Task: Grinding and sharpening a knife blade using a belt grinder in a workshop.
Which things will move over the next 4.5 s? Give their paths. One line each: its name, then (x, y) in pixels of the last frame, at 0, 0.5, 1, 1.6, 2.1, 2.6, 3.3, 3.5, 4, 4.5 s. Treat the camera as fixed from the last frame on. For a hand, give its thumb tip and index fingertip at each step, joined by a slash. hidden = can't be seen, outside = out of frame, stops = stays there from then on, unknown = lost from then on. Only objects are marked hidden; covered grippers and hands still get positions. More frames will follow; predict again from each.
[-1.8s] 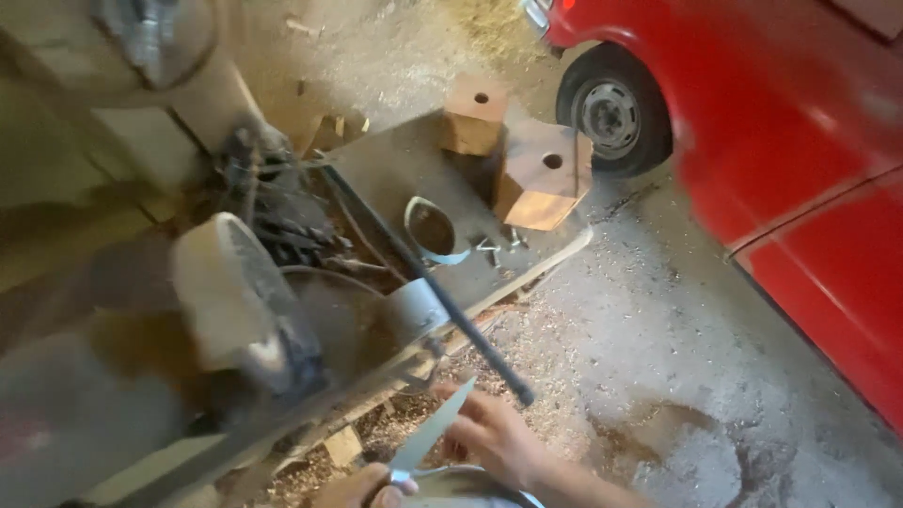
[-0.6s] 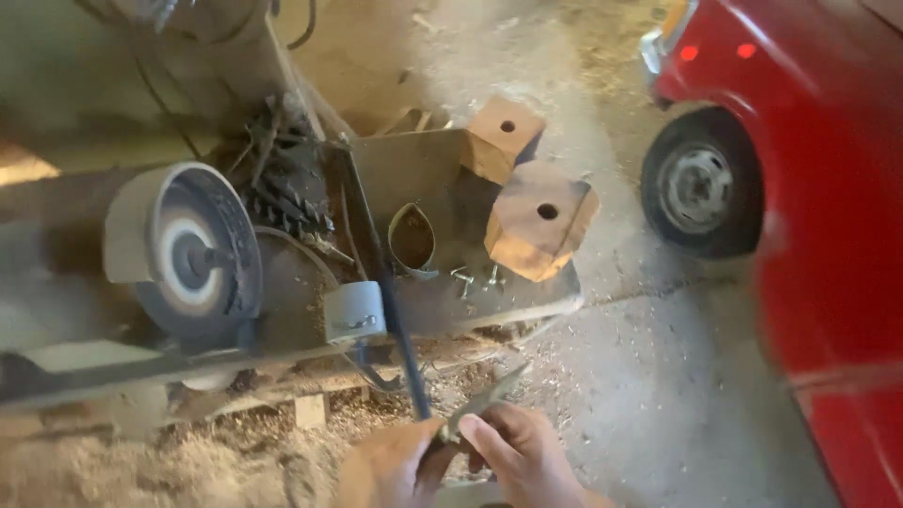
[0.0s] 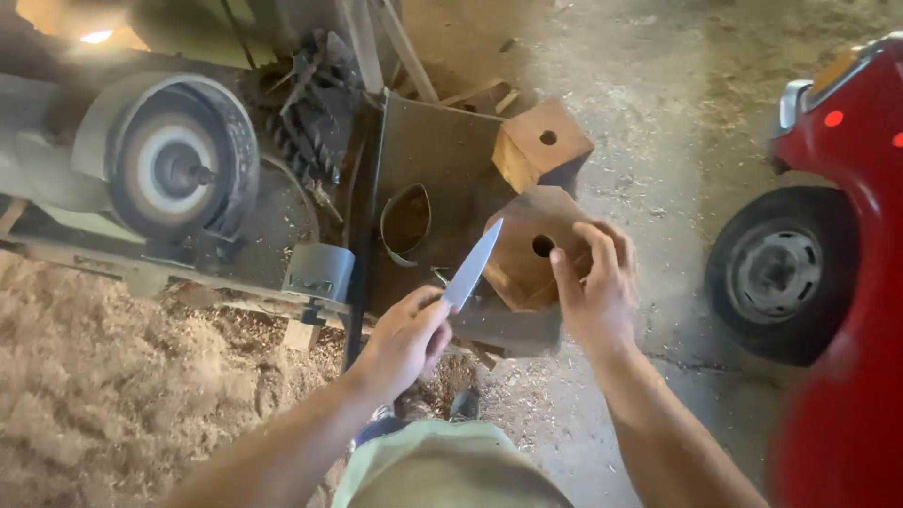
steel knife blade with bare tang: (467, 275) (505, 241) (495, 261) (479, 250) (496, 272) (472, 253) (505, 271) (486, 328) (486, 245) (504, 269)
left hand: (446, 308)/(461, 318) (494, 262)/(490, 286) (487, 283)/(475, 292) (464, 270)/(462, 297) (486, 290)/(474, 305) (458, 276)/(460, 300) (493, 295)/(485, 318) (464, 359)/(454, 387) (472, 271)/(472, 298) (492, 290)/(490, 311)

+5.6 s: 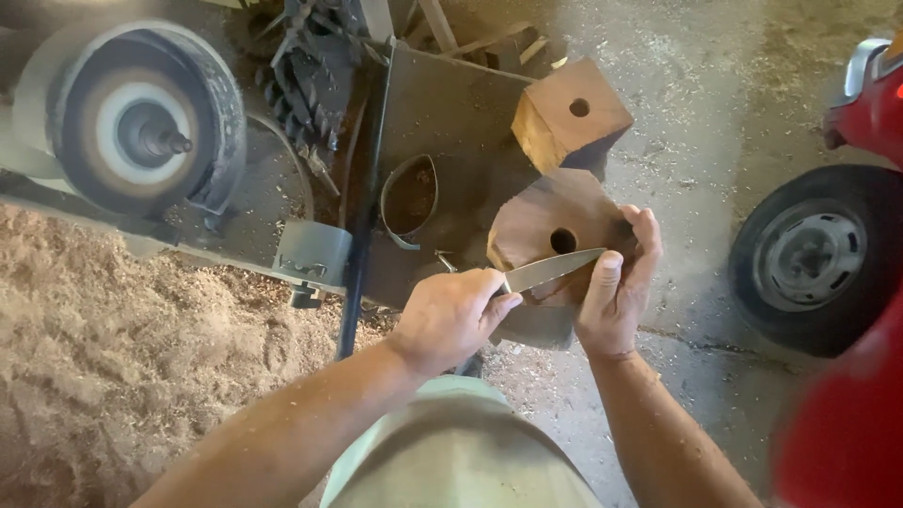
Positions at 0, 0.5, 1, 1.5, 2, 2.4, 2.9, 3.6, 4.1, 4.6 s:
steel knife blade with bare tang: (542, 272) (539, 273) (539, 273) (498, 267) (504, 285) (483, 293) (478, 295) (457, 274) (524, 233) (534, 240)
left hand: (511, 297)/(494, 301) (516, 295)/(495, 299) (516, 292)/(495, 297) (470, 294)/(455, 302) (474, 312)/(451, 319) (457, 320)/(434, 326) (452, 324)/(432, 328) (436, 317)/(441, 328) (502, 271)/(493, 270) (506, 277)/(489, 282)
right hand: (613, 254)/(641, 211) (600, 249)/(635, 209) (596, 248)/(633, 208) (596, 248)/(630, 209) (597, 251)/(629, 209) (603, 253)/(634, 209) stops

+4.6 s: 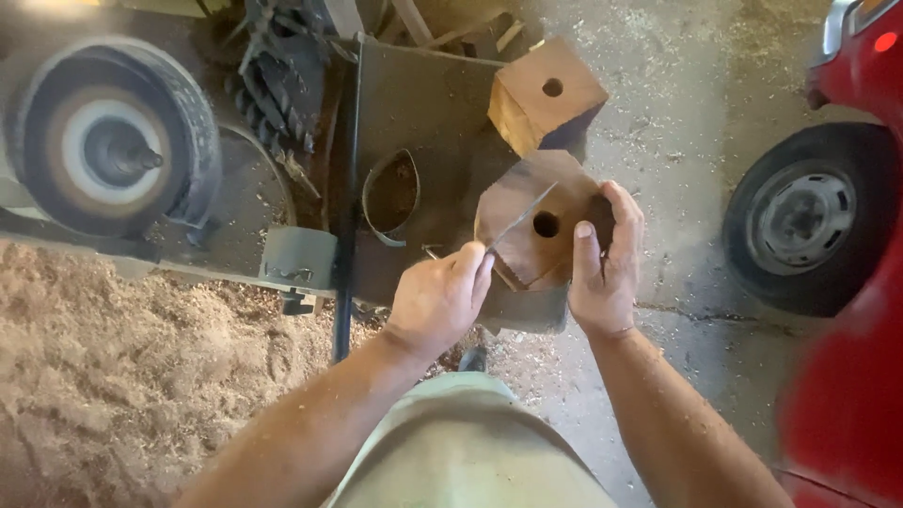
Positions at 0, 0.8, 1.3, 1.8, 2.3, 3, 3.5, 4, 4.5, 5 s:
steel knife blade with bare tang: (515, 223) (456, 291) (520, 225) (469, 283) (436, 354) (365, 408) (228, 492) outside (186, 503) (172, 500)
left hand: (490, 263)/(474, 270) (443, 324)/(434, 331) (501, 264)/(485, 275) (459, 313)/(445, 322) (424, 402)/(425, 430) (344, 475)/(356, 482) outside outside outside outside
right hand: (587, 228)/(610, 186) (587, 231)/(608, 190) (587, 228)/(609, 189) (591, 229)/(613, 188) (586, 232)/(600, 194) (368, 472)/(353, 443) outside outside (230, 497)/outside (209, 496)/(191, 496)

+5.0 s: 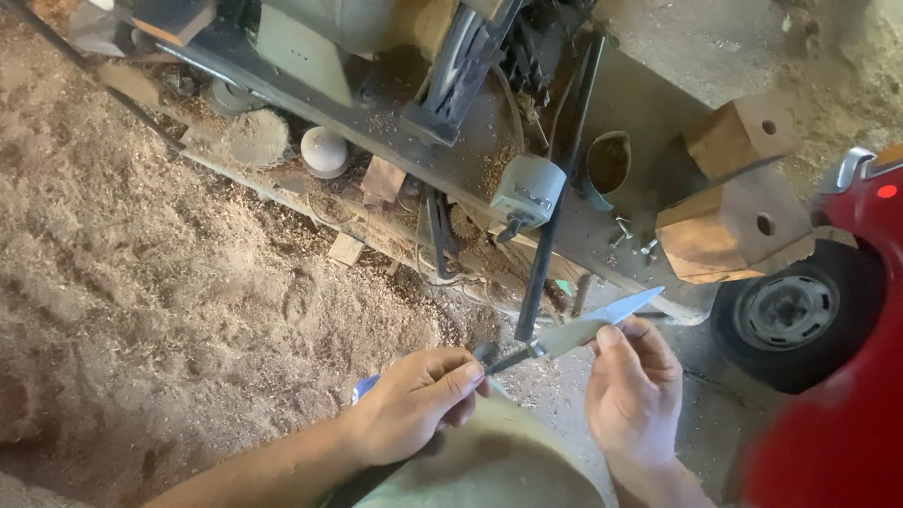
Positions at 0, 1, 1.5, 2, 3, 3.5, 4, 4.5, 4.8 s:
steel knife blade with bare tang: (576, 332) (560, 360) (531, 358) (541, 393) (547, 408) (568, 396) (716, 329) (902, 222) outside
left hand: (479, 367)/(484, 406) (460, 395)/(461, 429) (435, 405)/(429, 430) (430, 427)/(421, 468) (450, 432)/(434, 468) (468, 378)/(475, 406) (685, 320)/(689, 310) (897, 224)/outside outside
right hand: (606, 337)/(604, 330) (595, 364)/(593, 362) (595, 356)/(579, 353) (585, 406)/(582, 356) (589, 411)/(568, 399) (633, 403)/(592, 367) (767, 350)/(718, 319) (690, 345)/(666, 335) (672, 363)/(655, 353)

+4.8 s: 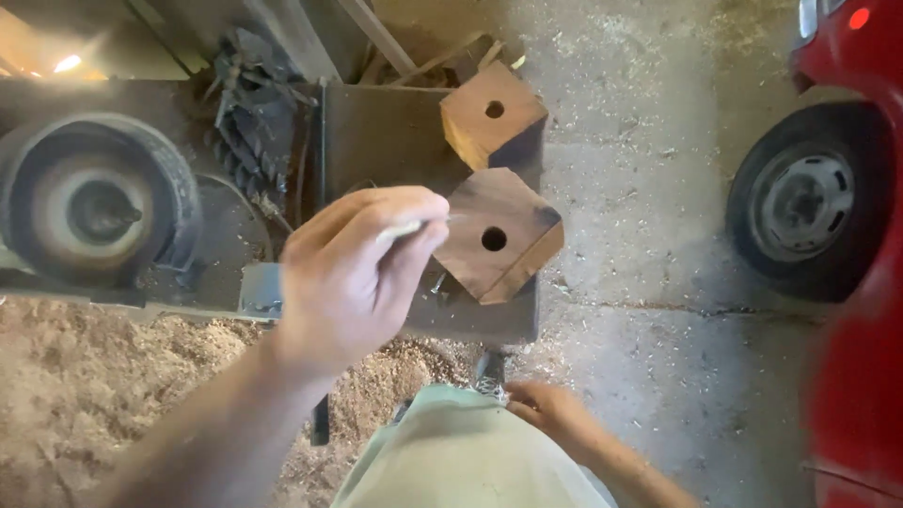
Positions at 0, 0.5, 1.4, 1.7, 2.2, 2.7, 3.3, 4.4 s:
steel knife blade with bare tang: (420, 224) (454, 206) (411, 224) (446, 271) (454, 291) (454, 296) (468, 301) (448, 301)
left hand: (440, 230)/(440, 219) (461, 200)/(457, 208) (367, 190)/(389, 195) (391, 228)/(415, 231) (398, 248)/(421, 253) (400, 256)/(423, 259) (412, 259)/(434, 265) (399, 262)/(418, 267)
right hand: (507, 405)/(504, 391) (521, 393)/(516, 379) (545, 365)/(530, 342) (571, 369)/(556, 309) (556, 400)/(539, 335) (557, 401)/(544, 345) (552, 388)/(535, 345) (525, 370)/(499, 363)

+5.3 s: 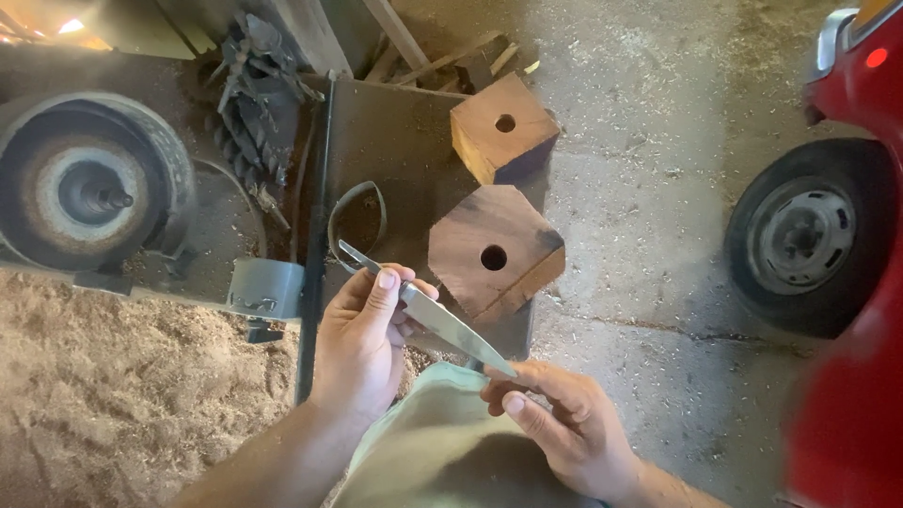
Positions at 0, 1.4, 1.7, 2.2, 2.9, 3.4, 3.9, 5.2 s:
steel knife blade with bare tang: (435, 316) outside (90, 494) (16, 445) (62, 347) (57, 324) (84, 313) (117, 299)
left hand: (387, 275)/(408, 281) outside outside (18, 483)/(38, 492) (54, 374)/(71, 377) (45, 347)/(74, 347) (73, 338)/(104, 330) (86, 318)/(108, 323)
right hand: (512, 398)/(485, 379) (202, 500)/outside (141, 479)/(150, 483) (149, 405)/(187, 380) (201, 346)/(227, 373) (200, 337)/(212, 367) (140, 385)/(166, 371) (133, 343)/(132, 350)

